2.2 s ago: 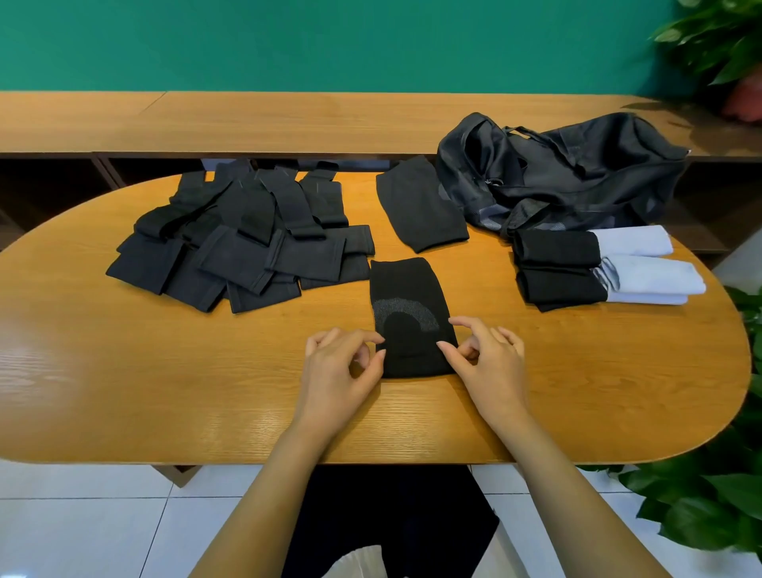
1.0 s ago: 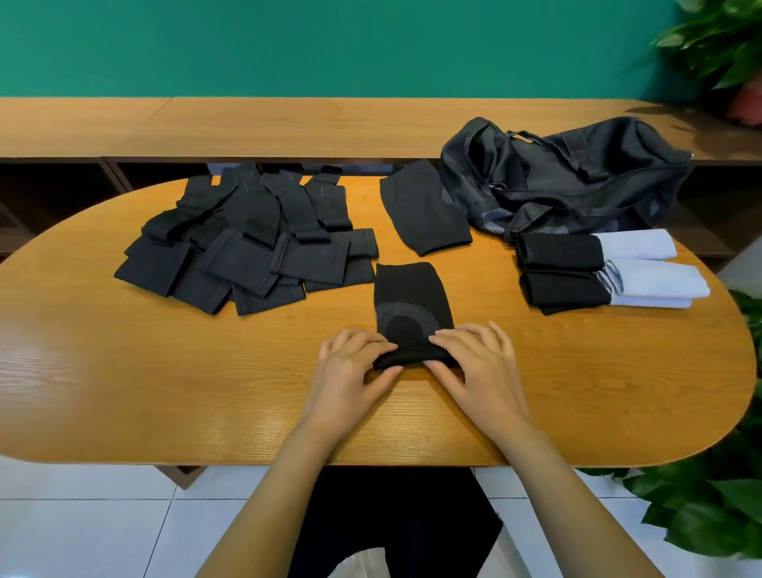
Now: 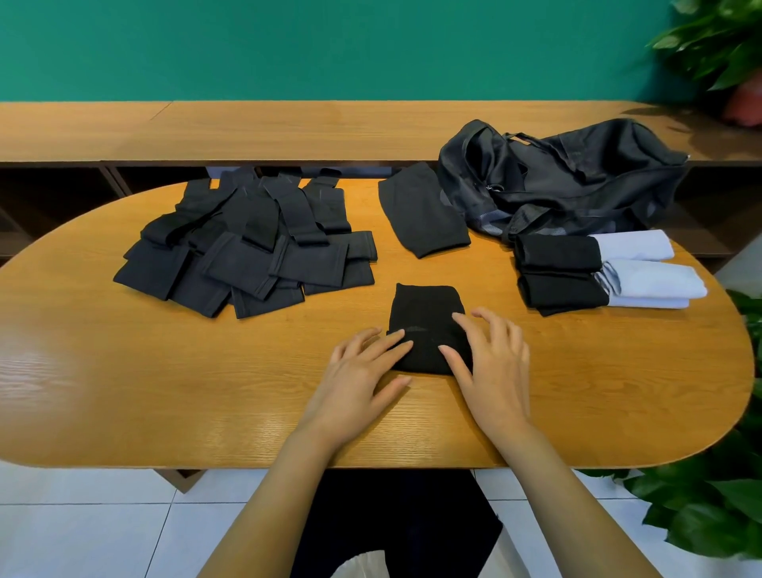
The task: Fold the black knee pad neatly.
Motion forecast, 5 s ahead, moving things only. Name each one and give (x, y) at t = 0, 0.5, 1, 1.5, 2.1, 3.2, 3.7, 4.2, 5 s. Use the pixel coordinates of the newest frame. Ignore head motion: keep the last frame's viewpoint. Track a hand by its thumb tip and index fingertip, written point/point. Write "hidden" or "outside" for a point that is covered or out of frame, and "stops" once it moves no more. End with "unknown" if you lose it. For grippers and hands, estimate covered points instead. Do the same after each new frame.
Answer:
black knee pad with grey ring: (427, 330) (410, 337) (409, 333) (412, 336) (408, 357) (505, 288) (566, 285) (565, 276) (567, 279)
left hand: (411, 374)/(413, 333) (403, 365)/(398, 338) (402, 360)/(391, 328) (391, 354)/(384, 342) (380, 346)/(373, 341) (427, 312)/(411, 282) (409, 320)/(401, 298) (393, 307)/(390, 289) (364, 301)/(361, 292)
right hand: (446, 342)/(459, 318) (418, 366)/(420, 331) (412, 373)/(425, 329) (442, 348)/(443, 325) (432, 360)/(420, 354) (509, 342)/(515, 320) (543, 316)/(563, 301) (527, 299)/(538, 270) (408, 265)/(416, 256)

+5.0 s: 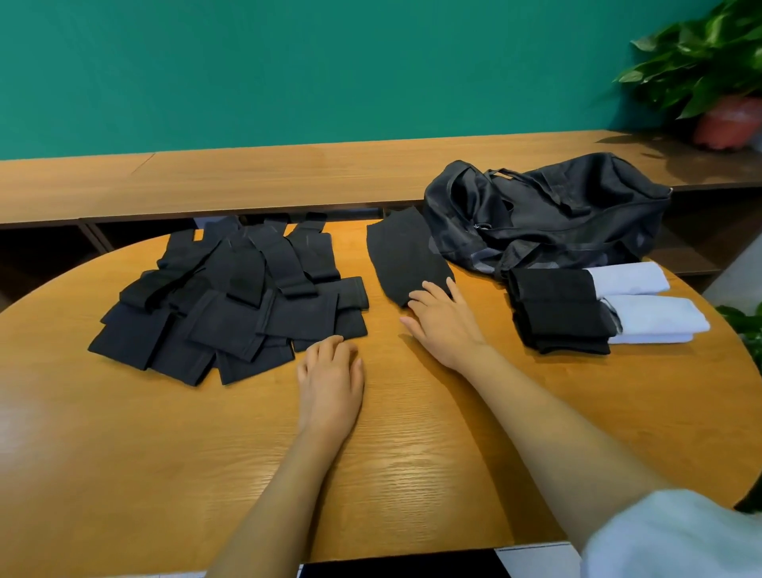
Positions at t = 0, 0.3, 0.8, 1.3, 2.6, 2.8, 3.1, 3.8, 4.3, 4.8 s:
black knee pad with grey ring: (407, 256) (406, 308) (413, 337) (412, 342) (399, 344) (404, 336) (408, 358) (402, 363) (406, 367) (405, 396)
black knee pad with grey ring: hidden hidden hidden (422, 408) (402, 411) (419, 396) (485, 342) (496, 345) stops
left hand: (357, 356)/(354, 345) (380, 374)/(379, 344) (380, 396)/(388, 385) (369, 384)/(371, 383) (354, 362)/(357, 349) (366, 377)/(369, 355) (374, 410)/(387, 386) (388, 424)/(376, 376) (379, 420)/(384, 396) (375, 415)/(366, 377)
right hand: (401, 314)/(409, 301) (398, 377)/(397, 371) (467, 407)/(451, 376) (461, 393)/(460, 366) (424, 393)/(413, 364) (429, 391)/(431, 369) (485, 381)/(484, 358) (426, 426)/(422, 387) (440, 413)/(432, 390) (444, 409)/(448, 387)

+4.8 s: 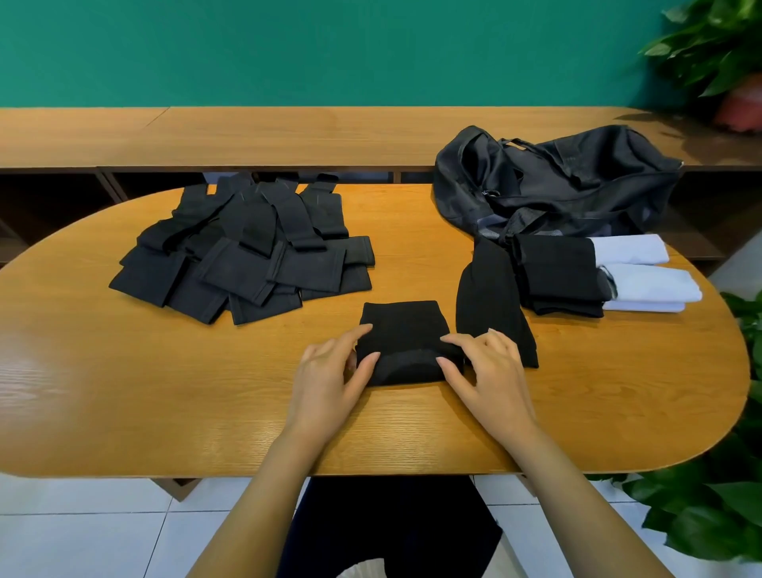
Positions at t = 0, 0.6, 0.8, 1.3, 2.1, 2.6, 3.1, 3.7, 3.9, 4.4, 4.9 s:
black knee pad with grey ring: (405, 344) (405, 342) (404, 340) (405, 345) (403, 351) (422, 329) (421, 315) (596, 232) (626, 220) (571, 245) (569, 247)
left hand: (376, 354)/(369, 321) (400, 380)/(392, 341) (396, 368)/(389, 337) (385, 368)/(377, 314) (377, 374)/(380, 331) (395, 326)/(363, 294) (386, 317)/(389, 317) (406, 302)/(396, 288) (404, 309)/(396, 297) stops
right hand: (440, 355)/(446, 336) (426, 365)/(421, 346) (423, 368)/(424, 340) (447, 356)/(438, 328) (432, 364)/(430, 339) (415, 399)/(394, 370) (444, 376)/(435, 366) (581, 281)/(594, 258) (609, 262)/(621, 246) (552, 274)/(564, 243) (501, 319)/(499, 302)

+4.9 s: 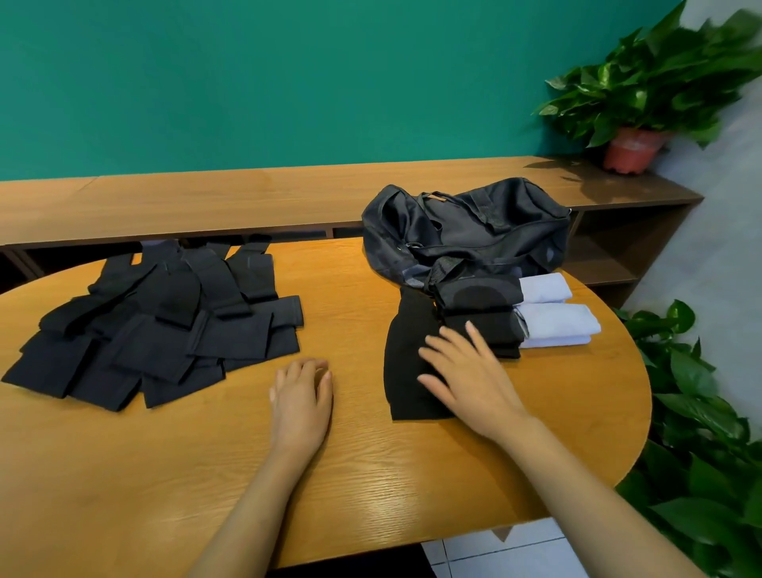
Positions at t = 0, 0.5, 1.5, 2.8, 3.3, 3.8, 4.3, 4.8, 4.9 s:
black knee pad with grey ring: (416, 355) (348, 388) (339, 324) (339, 379) (338, 382) (332, 387) (329, 385) (335, 388) (338, 392)
left hand: (326, 371)/(325, 361) (334, 445)/(340, 413) (295, 291)/(298, 277) (327, 401)/(318, 362) (328, 403)/(319, 363) (329, 465)/(330, 420) (305, 438)/(317, 419) (301, 436)/(304, 418) (300, 436)/(297, 406)
right hand: (419, 373)/(422, 352) (351, 430)/(343, 408) (381, 289)/(375, 283) (351, 404)/(364, 359) (353, 393)/(358, 352) (363, 423)/(354, 402) (366, 442)/(358, 416) (381, 416)/(380, 400) (382, 416)/(384, 391)

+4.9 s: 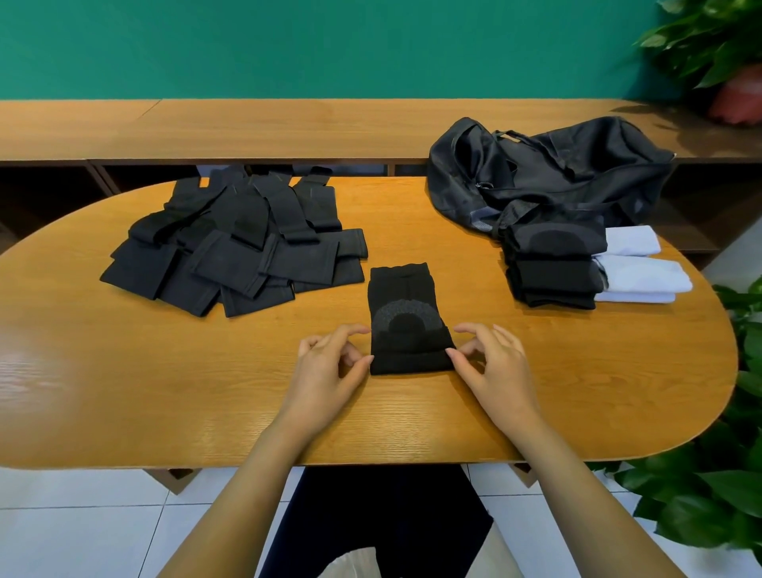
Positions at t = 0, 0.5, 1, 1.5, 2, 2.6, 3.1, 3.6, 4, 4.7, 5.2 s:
black knee pad with grey ring: (407, 321) (411, 322) (407, 323) (405, 324) (418, 339) (414, 335) (410, 339) (408, 350) (417, 349) (414, 347) (400, 348)
left hand: (371, 355)/(370, 327) (395, 378)/(404, 345) (384, 372)/(391, 343) (382, 368)/(384, 342) (382, 366)/(387, 330) (394, 380)/(399, 339) (376, 356)/(385, 345) (382, 362)/(375, 318) (392, 373)/(394, 335) (389, 365)/(385, 328) (397, 338)/(369, 287)
right hand: (449, 347)/(453, 324) (449, 348)/(449, 329) (422, 373)/(420, 340) (434, 357)/(434, 326) (444, 350)/(446, 331) (430, 360)/(422, 342) (425, 372)/(430, 325) (437, 355)/(446, 315) (447, 349)/(455, 311) (435, 358)/(429, 339) (436, 384)/(420, 363)

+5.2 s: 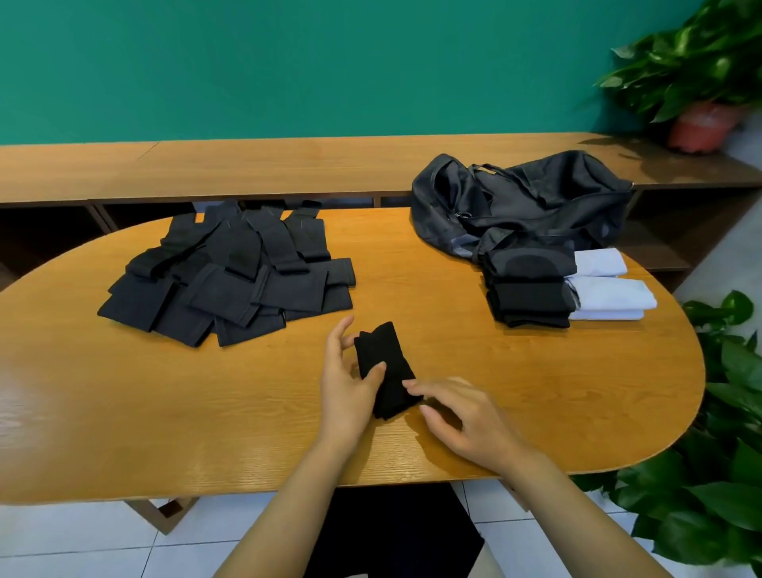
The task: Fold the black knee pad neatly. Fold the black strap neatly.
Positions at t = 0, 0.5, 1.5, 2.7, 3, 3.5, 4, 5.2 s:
black knee pad with grey ring: (386, 371) (411, 390) (529, 282) (539, 276) (542, 286) stops
black strap with wide cuff: (292, 287) (292, 287) (292, 287) (292, 287) (292, 287) (292, 287) (292, 287) (375, 371)
left hand: (383, 361)/(354, 313) (414, 368)/(424, 325) (519, 288)/(499, 263) (464, 283)/(443, 257) (368, 300)/(366, 278) (289, 334)/(276, 311) (290, 335)/(267, 308) (356, 397)/(361, 379)
right hand: (420, 404)/(405, 385) (446, 411)/(444, 409) (532, 336)/(539, 333) (523, 284)/(521, 251) (437, 304)/(428, 276) (309, 339)/(310, 321) (310, 333)/(316, 307) (414, 396)/(402, 363)

